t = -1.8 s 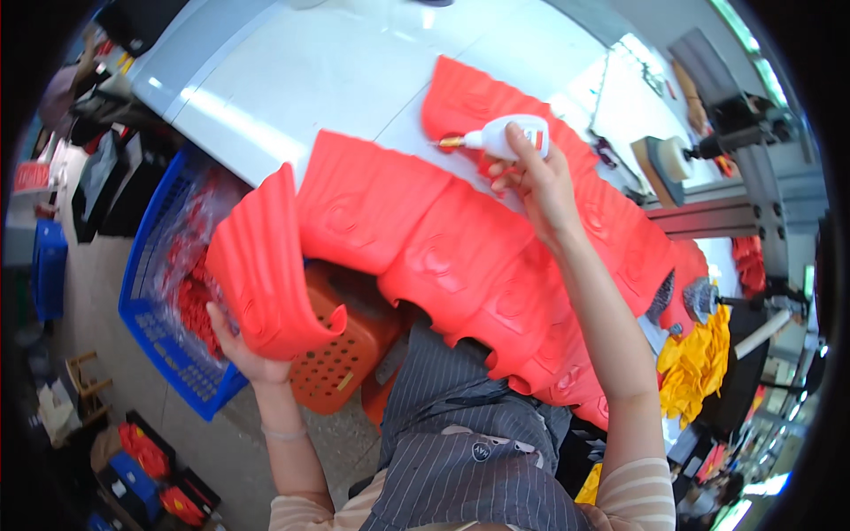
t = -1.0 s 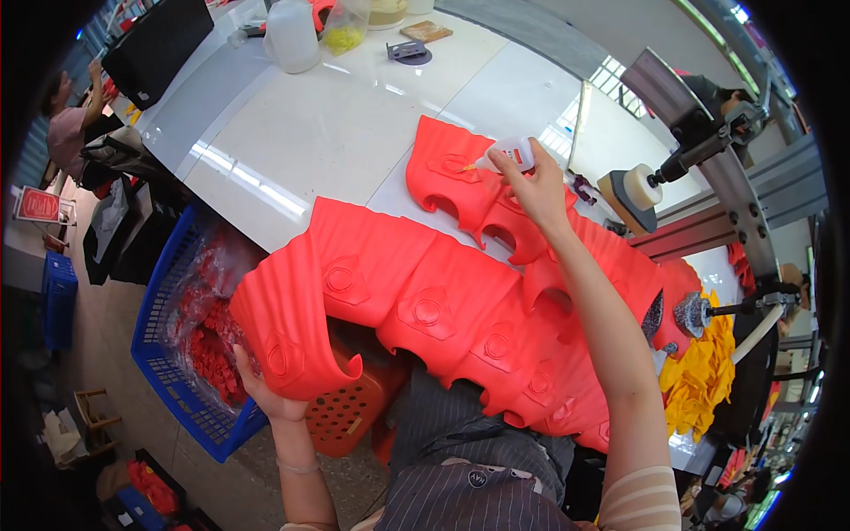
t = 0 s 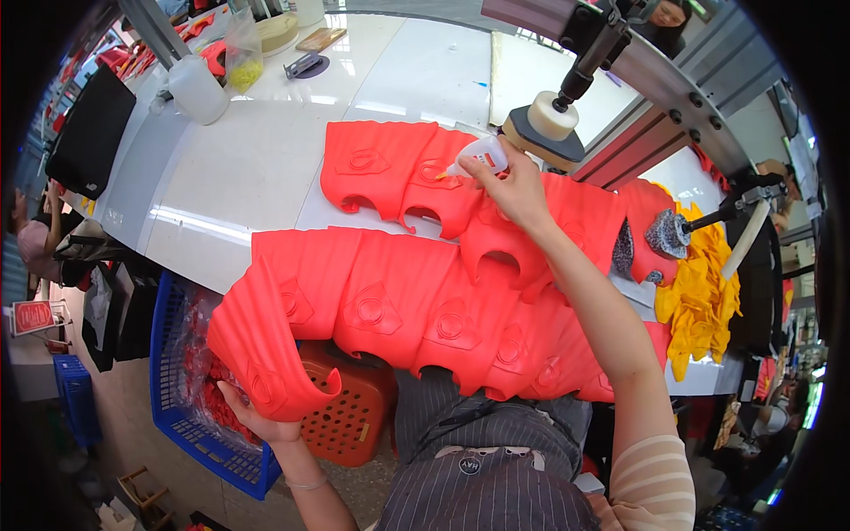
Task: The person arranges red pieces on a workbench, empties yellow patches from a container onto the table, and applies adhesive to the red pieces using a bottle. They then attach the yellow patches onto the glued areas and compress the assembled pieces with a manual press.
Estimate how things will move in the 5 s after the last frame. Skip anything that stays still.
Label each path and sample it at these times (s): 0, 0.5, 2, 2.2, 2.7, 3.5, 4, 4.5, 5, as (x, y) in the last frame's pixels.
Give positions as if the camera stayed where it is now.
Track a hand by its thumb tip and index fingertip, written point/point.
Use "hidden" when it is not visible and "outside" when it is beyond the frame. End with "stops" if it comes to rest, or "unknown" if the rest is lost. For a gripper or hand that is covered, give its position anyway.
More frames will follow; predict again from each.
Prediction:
white glue bottle: (481, 158) (551, 191) (621, 243) (615, 244) (616, 247) (644, 324) (645, 345) (655, 344) (662, 369)
red cape-shaped piece: (263, 348) (280, 339) (357, 302) (378, 303) (435, 305) (533, 306) (545, 309) (553, 313) (575, 325)
left hand: (220, 384)/(242, 344) (227, 368)/(256, 327) (294, 322)/(323, 281) unknown
right hand: (468, 160)/(480, 155) (552, 183)/(543, 186) (620, 243)/(613, 240) (612, 246)/(610, 240) (611, 252)/(614, 245) (645, 328)/(637, 316) (635, 361)/(639, 339) (654, 349)/(646, 336) (650, 383)/(659, 364)

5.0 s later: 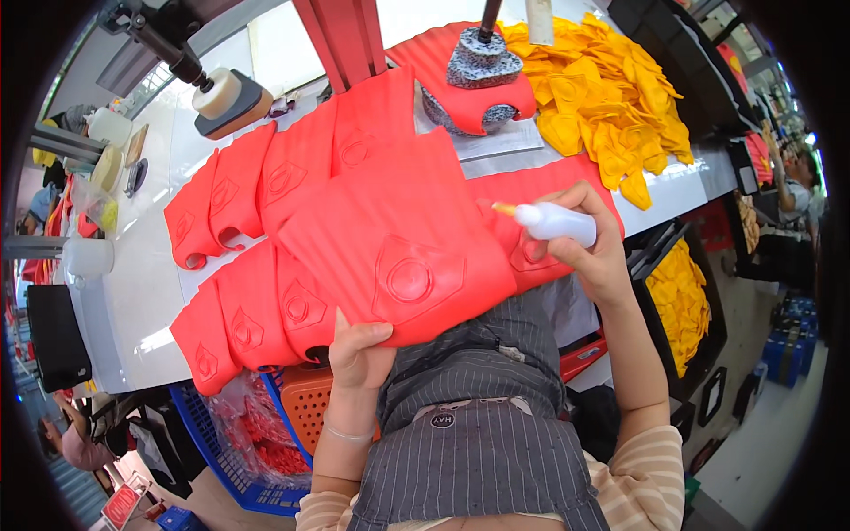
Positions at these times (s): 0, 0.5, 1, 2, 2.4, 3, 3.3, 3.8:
white glue bottle: (558, 223) (676, 216) (693, 180) stops
red cape-shaped piece: (396, 239) (396, 239) (442, 216) (488, 207) (487, 196) (492, 191) (486, 182) (472, 182)
yellow shield patch: hidden hidden hidden (630, 159) (556, 226) (551, 230) (537, 229) (496, 244)
left hand: (387, 330)/(372, 257) (361, 326)/(369, 257) (418, 292)/(419, 233) (474, 274)/(470, 224) (512, 270)/(506, 230) (527, 268)/(525, 240) (527, 241)/(520, 224) (472, 245)/(448, 209)
right hand: (550, 250)/(556, 217) (664, 214)/(680, 209) (708, 185)/(720, 195) (645, 177)/(654, 148) (572, 245)/(586, 200) (563, 246)/(578, 210) (547, 254)/(566, 219) (530, 253)/(527, 209)

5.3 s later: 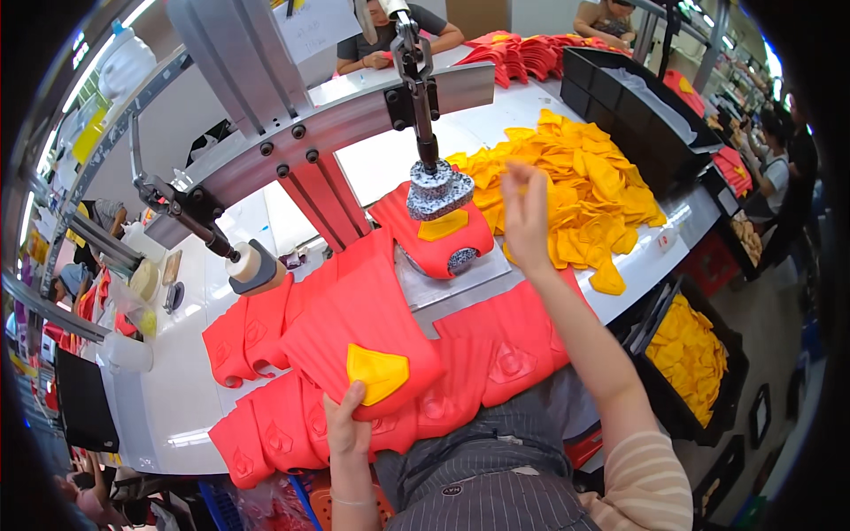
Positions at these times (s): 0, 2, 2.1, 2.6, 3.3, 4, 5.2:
red cape-shaped piece: (361, 332) (428, 223) (429, 232) (430, 233) (434, 232) (422, 228) (422, 228)
red cape-shaped piece: (226, 345) (226, 345) (226, 345) (226, 345) (226, 345) (226, 345) (226, 382)
yellow shield patch: (376, 372) (439, 216) (436, 224) (437, 224) hidden hidden hidden
press lever with white handle: (394, 7) hidden hidden hidden (466, 132) (436, 173) (436, 173)
left hand: (359, 386)/(344, 355) (426, 226)/(402, 227) (432, 235)/(404, 239) (441, 248)/(388, 249) (379, 200)/(375, 187) (307, 301)/(320, 278) (219, 414)/(226, 392)
right hand: (502, 177)/(502, 167) (469, 233)/(475, 215) (469, 239)/(478, 220) (471, 239)/(483, 220) (404, 113)/(408, 77) (511, 199)/(515, 174) (568, 225)/(567, 211)

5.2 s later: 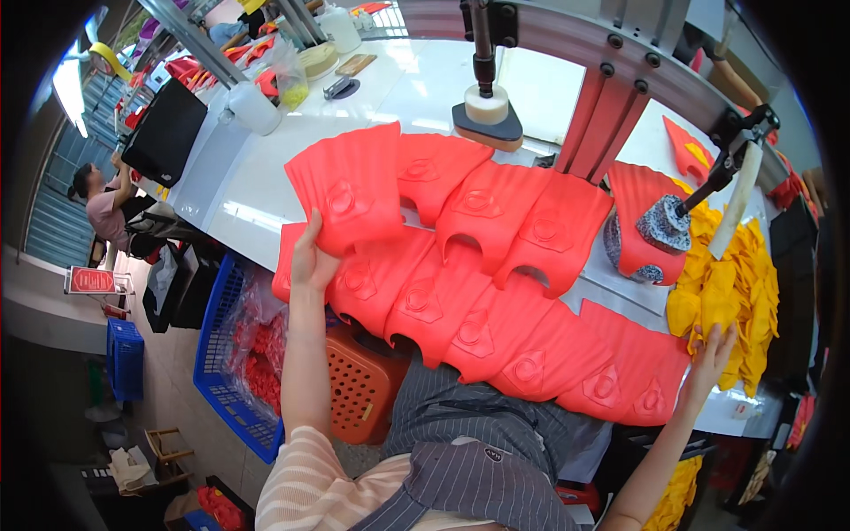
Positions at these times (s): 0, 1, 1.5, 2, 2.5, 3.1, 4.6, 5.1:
red cape-shaped piece: (647, 223) (647, 223) (647, 223) (647, 223) (647, 223) (647, 223) (714, 150) (690, 160)
red cape-shaped piece: (348, 189) (564, 296) (562, 282) (565, 281) (560, 284) (524, 246) (549, 248) (567, 254)
yellow shield patch: hidden hidden hidden hidden hidden hidden (716, 145) (694, 154)
yellow shield patch: (719, 316) (594, 343) (593, 336) (568, 340) (561, 337) (514, 300) (547, 287) (566, 291)
left hand: (317, 212)/(340, 197) (559, 369)/(572, 336) (568, 357)/(576, 331) (546, 331)/(546, 291) (538, 342)/(541, 295) (499, 308)/(493, 259) (542, 282)/(532, 245) (559, 285)/(550, 249)
right hand: (721, 328)/(725, 317) (614, 361)/(622, 332) (607, 354)/(621, 330) (592, 356)/(613, 318) (585, 358)/(591, 322) (730, 273)/(716, 254) (726, 152)/(731, 162) (652, 191)/(658, 170)

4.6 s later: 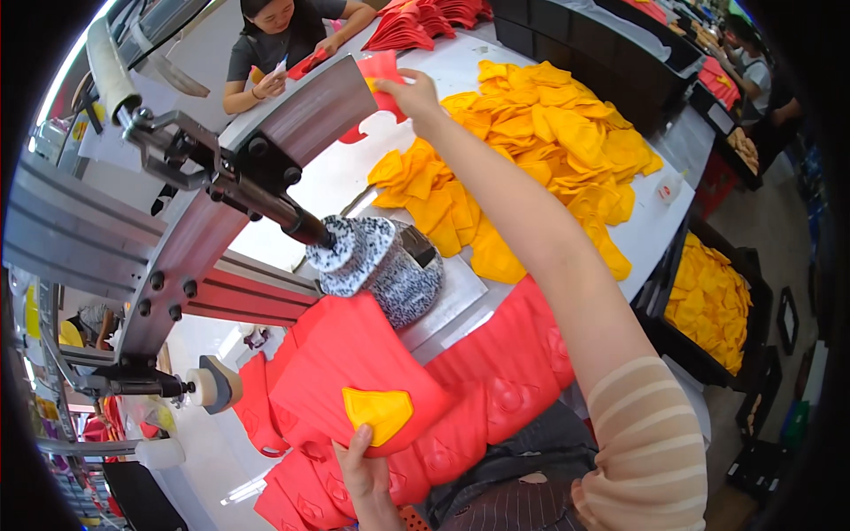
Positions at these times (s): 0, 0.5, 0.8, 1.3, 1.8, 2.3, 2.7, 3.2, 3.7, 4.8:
red cape-shaped piece: (376, 93) (373, 131) stops
red cape-shaped piece: (356, 374) (372, 358) (389, 361) (397, 323) (385, 253) (383, 263) (384, 260) (384, 259) (386, 259) (381, 283)
yellow shield patch: (375, 85) (367, 125) (377, 126) stops
yellow shield patch: (377, 413) (393, 396) (409, 398) (417, 342) (399, 249) (396, 255) (395, 253) (397, 256) (393, 254) hidden
press lever with white handle: (109, 66) (109, 66) (109, 66) hidden hidden hidden hidden hidden hidden (303, 261)
left hand: (362, 428)/(339, 397) (376, 411)/(353, 382) (393, 414)/(369, 383) (395, 362)/(379, 333) (374, 261)/(337, 260) (370, 260)/(332, 272) (371, 261)/(336, 275) (373, 260)/(331, 273) (375, 263)/(332, 275) (309, 283)/(321, 261)
right hand: (380, 81)/(401, 74) (380, 199)/(365, 176) (400, 194)/(387, 180) (490, 209)/(476, 179) (436, 261)/(440, 243) (435, 267)/(441, 234) (416, 229)/(429, 197) (412, 284)/(427, 241) (426, 233)/(436, 213) (342, 266)/(316, 265)

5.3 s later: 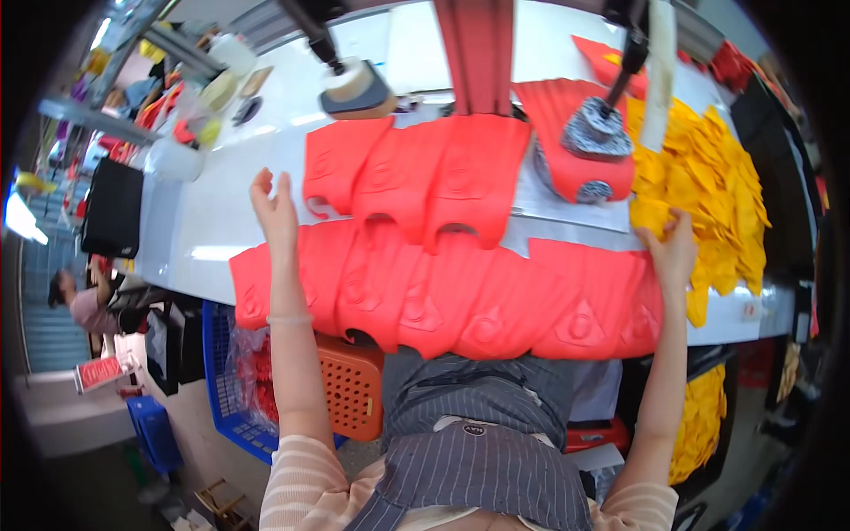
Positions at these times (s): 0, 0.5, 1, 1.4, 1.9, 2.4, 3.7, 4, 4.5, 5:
red cape-shaped piece: (578, 139) (578, 139) (578, 139) (578, 139) (578, 139) (578, 139) (578, 139) (578, 139) (580, 145) (674, 96)
red cape-shaped piece: (336, 162) (334, 162) (284, 229) (454, 235) (484, 242) (479, 225) (467, 214) (470, 221) (469, 206) (493, 195)
yellow shield patch: hidden hidden hidden hidden hidden hidden hidden (676, 166) (588, 145) (679, 93)
yellow shield patch: (651, 216) (672, 216) (634, 241) (542, 281) (532, 283) (522, 280) (459, 264) (468, 272) (481, 261) (488, 247)
left hand: (283, 174)/(269, 169) (302, 164)/(314, 166) (282, 271)/(295, 239) (448, 324)/(453, 272) (499, 328)/(509, 285) (498, 295)/(496, 263) (443, 273)/(434, 230) (448, 281)/(442, 240) (463, 274)/(450, 231) (470, 251)/(455, 212)
right hand: (645, 230)/(671, 214) (672, 231)/(681, 224) (641, 264)/(646, 247) (573, 291)/(573, 254) (557, 295)/(562, 266) (541, 296)/(574, 277) (697, 151)/(677, 142) unknown

